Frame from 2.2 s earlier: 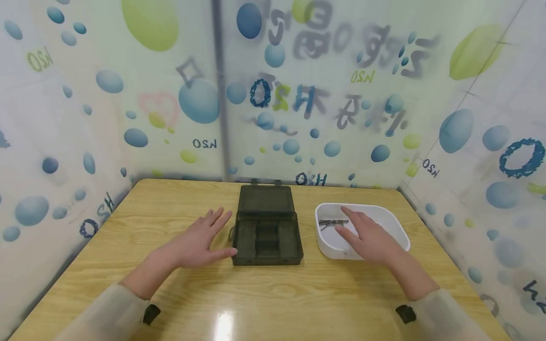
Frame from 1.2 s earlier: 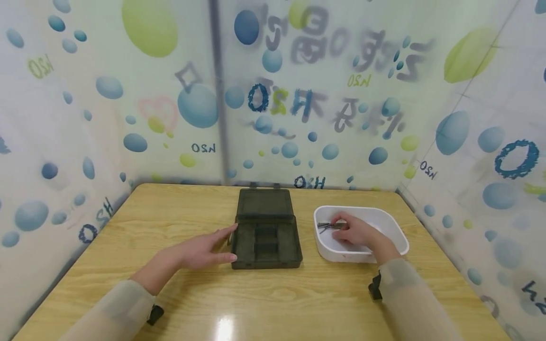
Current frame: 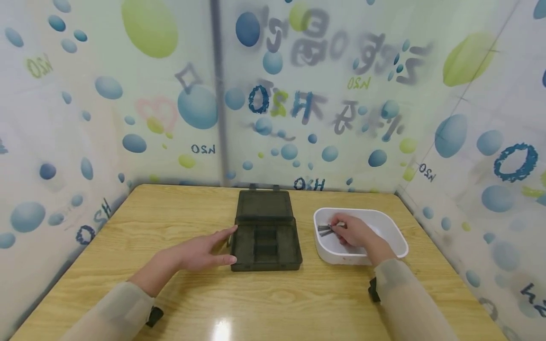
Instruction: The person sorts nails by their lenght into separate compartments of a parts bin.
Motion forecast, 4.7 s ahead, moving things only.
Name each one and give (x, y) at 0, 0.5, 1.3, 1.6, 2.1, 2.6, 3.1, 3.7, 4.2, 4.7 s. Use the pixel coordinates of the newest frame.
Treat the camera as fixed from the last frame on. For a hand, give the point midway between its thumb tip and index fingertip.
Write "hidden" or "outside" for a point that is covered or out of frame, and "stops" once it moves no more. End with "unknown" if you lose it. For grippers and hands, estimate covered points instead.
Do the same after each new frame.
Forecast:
long steel nail: hidden (336, 219) (300, 214) (282, 218) (267, 225) (253, 237) (251, 237) (251, 238) (241, 251) (241, 251)
right hand: (327, 229) (331, 222) (294, 218) (277, 222) (261, 228) (249, 230) (247, 229) (246, 232) (246, 232) (271, 225)

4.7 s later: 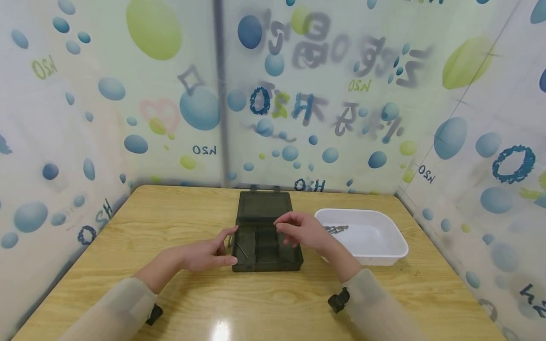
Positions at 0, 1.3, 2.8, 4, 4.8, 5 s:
long steel nail: hidden hidden hidden (333, 225) (293, 219) (281, 225)
right hand: (272, 226) (326, 237) (327, 236) (329, 224) (288, 223) (276, 228)

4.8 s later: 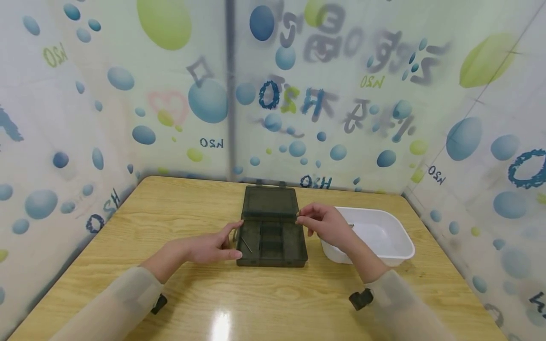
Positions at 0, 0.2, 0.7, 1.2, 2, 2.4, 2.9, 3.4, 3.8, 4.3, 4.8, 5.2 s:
long steel nail: (299, 216) (286, 222) (265, 235) (256, 239) (245, 246) stops
right hand: (294, 220) (282, 225) (262, 230) (251, 235) (251, 236) (278, 224) (327, 220) (334, 236) stops

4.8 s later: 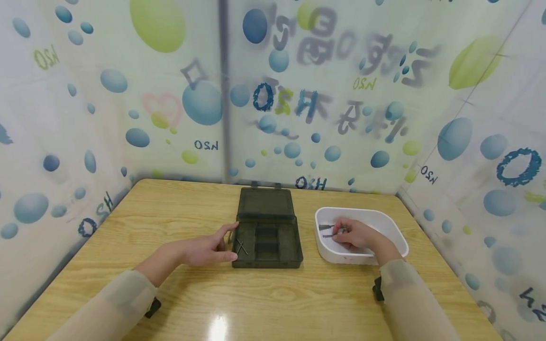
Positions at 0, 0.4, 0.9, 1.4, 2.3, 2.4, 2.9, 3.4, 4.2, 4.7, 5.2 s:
long steel nail: hidden hidden hidden hidden (341, 224) (340, 223) (338, 217) (321, 215) (282, 227) (261, 235) (251, 239)
right hand: (329, 237) (329, 238) (329, 238) (330, 238) (332, 230) (332, 227) (331, 219) (317, 217) (279, 225) (257, 233) (245, 237)

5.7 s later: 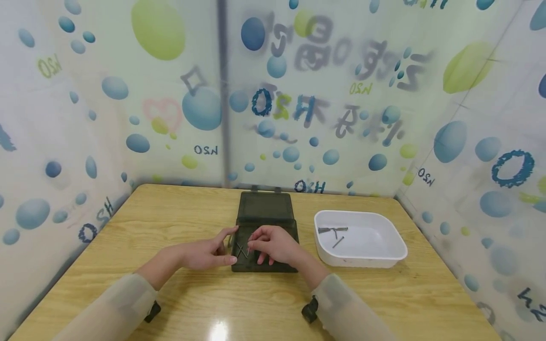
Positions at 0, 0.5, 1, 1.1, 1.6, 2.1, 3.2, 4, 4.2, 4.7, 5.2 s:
long steel nail: (249, 248) (248, 248) (236, 252) stops
long steel nail: (338, 242) (338, 242) (338, 242) (338, 242) (338, 242) (338, 242) (338, 243) (338, 243) (337, 243) (340, 234) (339, 223)
right hand: (244, 243) (244, 244) (248, 240) (255, 237) (311, 225) (334, 235) (335, 244) (335, 244) (335, 244) (337, 239) (334, 225)

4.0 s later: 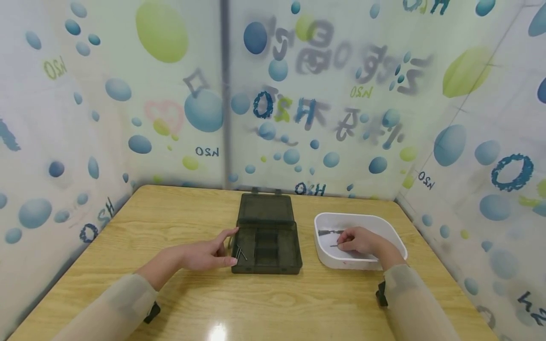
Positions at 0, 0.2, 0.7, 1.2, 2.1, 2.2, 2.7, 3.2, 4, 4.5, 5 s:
long steel nail: (338, 245) (337, 245) (340, 236) (339, 225) (296, 227) (291, 227) (267, 234) (253, 245) (252, 246) (244, 255) (244, 255)
right hand: (335, 246) (335, 247) (337, 242) (334, 227) (293, 224) (287, 226) (262, 232) (247, 241) (247, 241) (246, 242) (276, 227)

